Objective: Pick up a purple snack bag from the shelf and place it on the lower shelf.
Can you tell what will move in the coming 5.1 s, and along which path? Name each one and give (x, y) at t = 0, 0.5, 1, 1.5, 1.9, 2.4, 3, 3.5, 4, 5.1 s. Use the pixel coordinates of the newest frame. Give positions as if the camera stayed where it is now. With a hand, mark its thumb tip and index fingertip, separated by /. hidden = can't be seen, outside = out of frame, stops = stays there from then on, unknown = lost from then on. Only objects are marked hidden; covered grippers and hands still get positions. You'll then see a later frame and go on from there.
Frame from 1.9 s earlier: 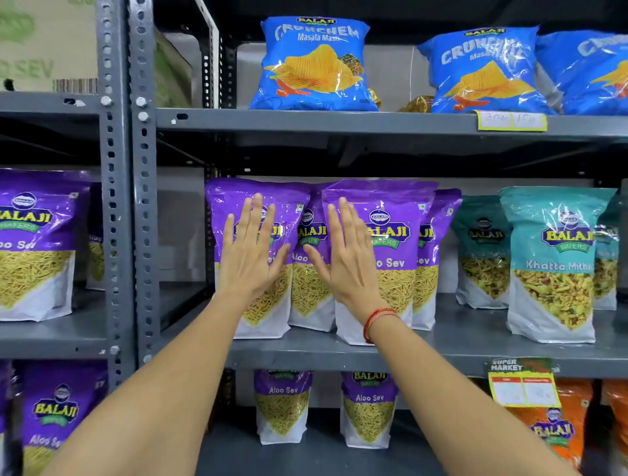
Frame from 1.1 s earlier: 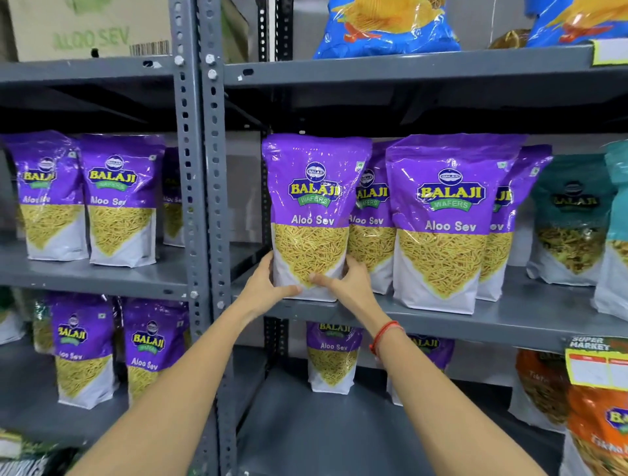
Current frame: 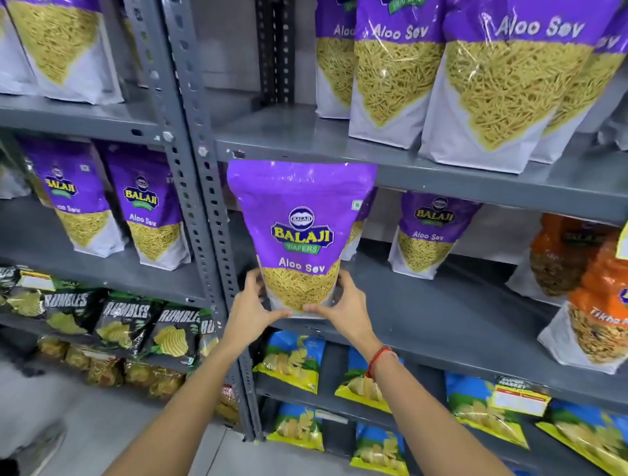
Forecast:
purple Balaji Aloo Sev bag: (300, 243) (311, 246) (315, 244) (320, 248) stops
purple Balaji Aloo Sev bag: (510, 69) (510, 69) (510, 69) (510, 69) (517, 22) (565, 16) (497, 214) (429, 277) (408, 272) (414, 273)
purple Balaji Aloo Sev bag: (394, 61) (394, 61) (394, 61) (394, 61) (394, 61) (394, 61) (394, 61) (394, 61) (394, 61) (405, 28)
left hand: (297, 314)/(268, 272) (305, 297)/(282, 272) (303, 286)/(290, 288) (413, 135)/(407, 108) (455, 138)/(436, 108) (499, 178)/(464, 116) (453, 307)/(435, 248) (413, 327)/(391, 286) (392, 313)/(375, 284) (367, 83)/(372, 93)
right hand: (302, 307)/(326, 273) (315, 295)/(334, 272) (332, 270)/(352, 253) (533, 116)/(553, 109) (500, 130)/(536, 97) (531, 169)/(582, 109) (477, 308)/(528, 265) (422, 329)/(450, 303) (408, 316)/(428, 291) (379, 121)/(412, 99)

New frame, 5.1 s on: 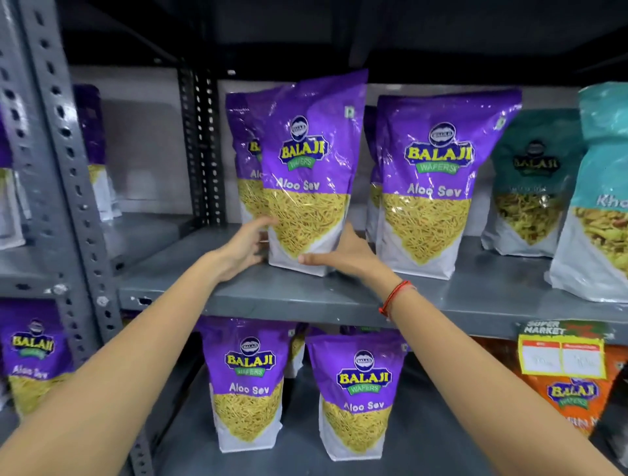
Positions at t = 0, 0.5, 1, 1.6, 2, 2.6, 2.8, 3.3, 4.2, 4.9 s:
purple Balaji Aloo Sev bag: (357, 395) (357, 395) (357, 395) (357, 395) (357, 395) (357, 395) (357, 395) (357, 395) (357, 395) (380, 394)
purple Balaji Aloo Sev bag: (306, 179) (262, 173) (247, 178) (246, 178) (248, 217) stops
purple Balaji Aloo Sev bag: (434, 185) (434, 185) (434, 185) (434, 185) (434, 185) (423, 186) (423, 186) (426, 189) (424, 225) (424, 225)
left hand: (279, 222)/(286, 227) (230, 253)/(235, 226) (217, 275)/(222, 246) (228, 265)/(207, 225) (340, 231)/(332, 200) (390, 264)/(384, 242) (395, 271)/(383, 239) (394, 280)/(380, 250) (336, 425)/(311, 385) (366, 443)/(351, 402)
right hand: (290, 258)/(325, 227) (251, 263)/(274, 217) (241, 276)/(270, 238) (257, 263)/(287, 229) (423, 210)/(455, 197) (421, 246)/(437, 232) (431, 246)/(443, 228) (431, 255)/(440, 234) (368, 440)/(393, 393) (390, 446)/(405, 404)

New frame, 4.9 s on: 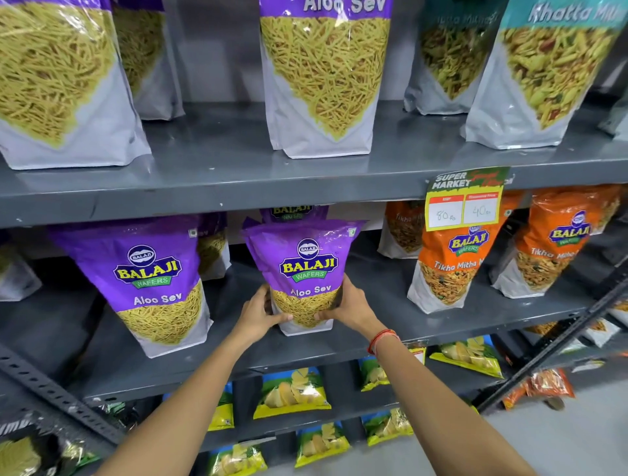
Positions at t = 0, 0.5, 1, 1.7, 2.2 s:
purple Balaji Aloo Sev bag: (304, 276) (308, 274) (324, 271) stops
left hand: (293, 319)/(278, 289) (296, 314)/(278, 285) (169, 330)/(160, 320) (146, 341)/(137, 311) (145, 343)/(120, 322)
right hand: (314, 316)/(329, 280) (315, 316)/(332, 282) (252, 342)/(265, 328) (160, 332)/(195, 290) (167, 330)/(206, 297)

